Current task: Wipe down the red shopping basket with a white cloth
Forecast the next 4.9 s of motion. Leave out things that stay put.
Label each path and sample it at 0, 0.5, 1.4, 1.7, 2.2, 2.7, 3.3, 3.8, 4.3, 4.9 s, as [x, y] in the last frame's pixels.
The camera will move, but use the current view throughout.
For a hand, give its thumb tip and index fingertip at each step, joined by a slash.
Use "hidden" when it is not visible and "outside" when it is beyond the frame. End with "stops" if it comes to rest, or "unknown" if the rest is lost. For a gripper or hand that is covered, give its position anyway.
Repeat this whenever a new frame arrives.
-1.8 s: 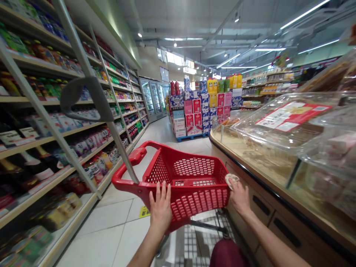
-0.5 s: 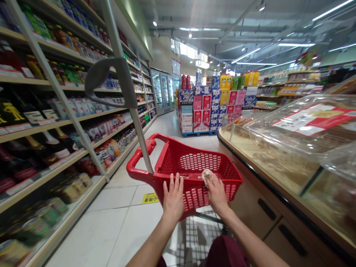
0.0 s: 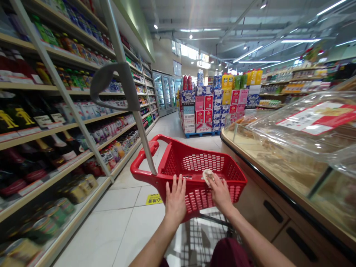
white cloth: [207, 177] [217, 175] [160, 166] [192, 172] [214, 172] [233, 170] [234, 171] [231, 172] [212, 172] [219, 171]
left hand: [183, 197]/[185, 179] [175, 197]/[178, 178] [150, 185]/[150, 168] [151, 186]/[151, 168] [152, 185]/[152, 168] [172, 185]/[173, 170] [171, 188]/[172, 171] [172, 189]/[172, 171] [173, 189]/[172, 171] [174, 192]/[174, 173]
right hand: [218, 189]/[209, 178] [219, 187]/[212, 176] [162, 180]/[156, 170] [196, 184]/[186, 173] [219, 184]/[210, 174] [236, 183]/[228, 173] [236, 182]/[228, 172] [236, 183]/[229, 174] [222, 184]/[213, 173] [220, 183]/[211, 172]

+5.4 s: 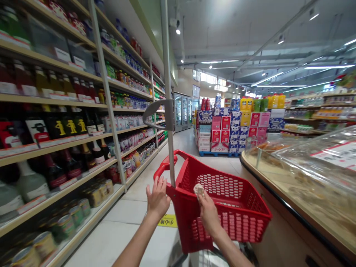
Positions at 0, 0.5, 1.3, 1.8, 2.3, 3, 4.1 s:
red shopping basket cart with flag pole: [214, 202] [205, 208] [211, 204] [212, 204] [213, 199] [212, 198] [199, 190]
white cloth: [199, 190] [162, 139] [172, 187] [185, 196] [197, 195] [214, 193] [215, 193]
left hand: [164, 195]/[166, 180] [163, 199]/[167, 183] [163, 194]/[166, 182] [172, 193]/[172, 186] [183, 195]/[182, 190] [183, 198]/[183, 196] [205, 204]/[209, 195]
right hand: [204, 204]/[196, 190] [172, 157]/[161, 151] [180, 199]/[172, 193] [188, 212]/[182, 202] unknown

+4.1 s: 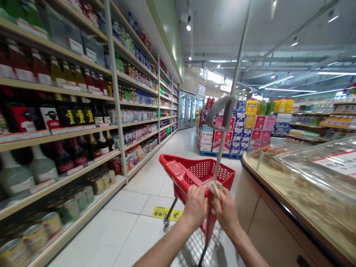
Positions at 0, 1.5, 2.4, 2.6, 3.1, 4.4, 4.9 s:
white cloth: [215, 188] [176, 166] [183, 169] [204, 176] [186, 169] [204, 177] [192, 175]
left hand: [204, 197]/[209, 189] [185, 174]/[187, 173] [183, 178]/[190, 170] [193, 183]/[201, 177] [189, 178]/[195, 172] [194, 188]/[203, 179] [189, 186]/[197, 178]
right hand: [214, 197]/[208, 188] [215, 185]/[212, 177] [217, 187]/[215, 177] [218, 186]/[216, 175] [218, 185]/[216, 175] [221, 184]/[217, 177] [210, 187]/[205, 179]

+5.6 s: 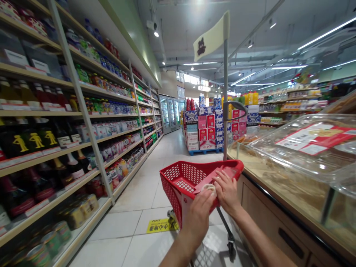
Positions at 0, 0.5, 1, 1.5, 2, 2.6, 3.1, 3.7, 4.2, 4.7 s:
red shopping basket cart with flag pole: [194, 190] [192, 192] [194, 201] [197, 210] [195, 208] [192, 208] [195, 207] [197, 202] [198, 200] [197, 199]
white cloth: [209, 189] [202, 188] [182, 194] [163, 203] [162, 204] [148, 214] [183, 226] [208, 205] [221, 226] [245, 209]
left hand: [202, 204]/[212, 192] [201, 203]/[207, 190] [188, 206]/[195, 192] [168, 217]/[174, 202] [159, 220]/[165, 204] [157, 236]/[157, 219] [181, 239]/[188, 225] [206, 234]/[214, 224] [226, 232]/[235, 226] [246, 227]/[253, 221]
right hand: [218, 182]/[212, 178] [224, 198]/[220, 195] [245, 200]/[241, 200] [226, 208]/[222, 202] [224, 206]/[222, 200] [224, 207]/[221, 199] [230, 197]/[227, 195] [234, 194]/[227, 190] [250, 189]/[241, 182] [258, 183]/[249, 176]

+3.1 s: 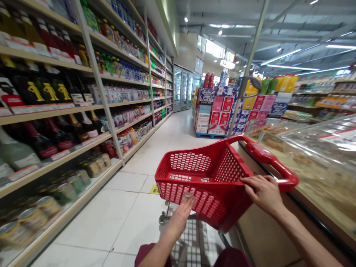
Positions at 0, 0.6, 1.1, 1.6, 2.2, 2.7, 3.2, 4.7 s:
red shopping basket cart with flag pole: [203, 184] [207, 180] [210, 179] [210, 178] [210, 179] [208, 180] stops
white cloth: [188, 197] [217, 186] [228, 206] [259, 198] [249, 174] [215, 174] [184, 175] [185, 174]
left hand: [185, 207]/[194, 198] [211, 209]/[220, 203] [232, 213]/[242, 209] [256, 214]/[266, 210] [238, 184]/[251, 176] [212, 188]/[224, 179] [186, 185]/[196, 174] [175, 187]/[184, 175]
right hand: [245, 184]/[241, 181] [252, 181]/[243, 176] [274, 181]/[263, 172] [290, 177]/[277, 168] [280, 174]/[270, 165] [257, 180]/[251, 168] [237, 183]/[230, 178] [230, 184]/[226, 179]

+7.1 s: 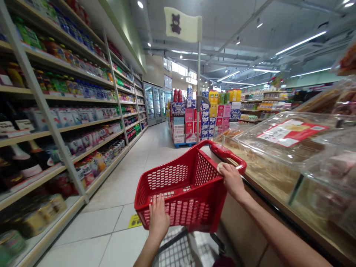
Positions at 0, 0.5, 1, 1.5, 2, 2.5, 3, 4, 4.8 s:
white cloth: [221, 168] [233, 163] [219, 171] [217, 171] [225, 168] [199, 183] [204, 178] [179, 195] [171, 205]
left hand: [161, 215]/[163, 198] [164, 218]/[165, 199] [163, 218]/[165, 198] [163, 221]/[166, 199] [166, 221]/[167, 200] [165, 224]/[168, 200] [170, 226]/[171, 204] [156, 235]/[155, 212] [162, 243]/[163, 214]
right hand: [216, 177]/[210, 175] [230, 172]/[224, 170] [232, 175]/[224, 171] [222, 181]/[214, 176] [225, 181]/[217, 174] [212, 187]/[203, 182] [205, 190]/[196, 184] [187, 202]/[179, 196] [179, 209]/[173, 202]

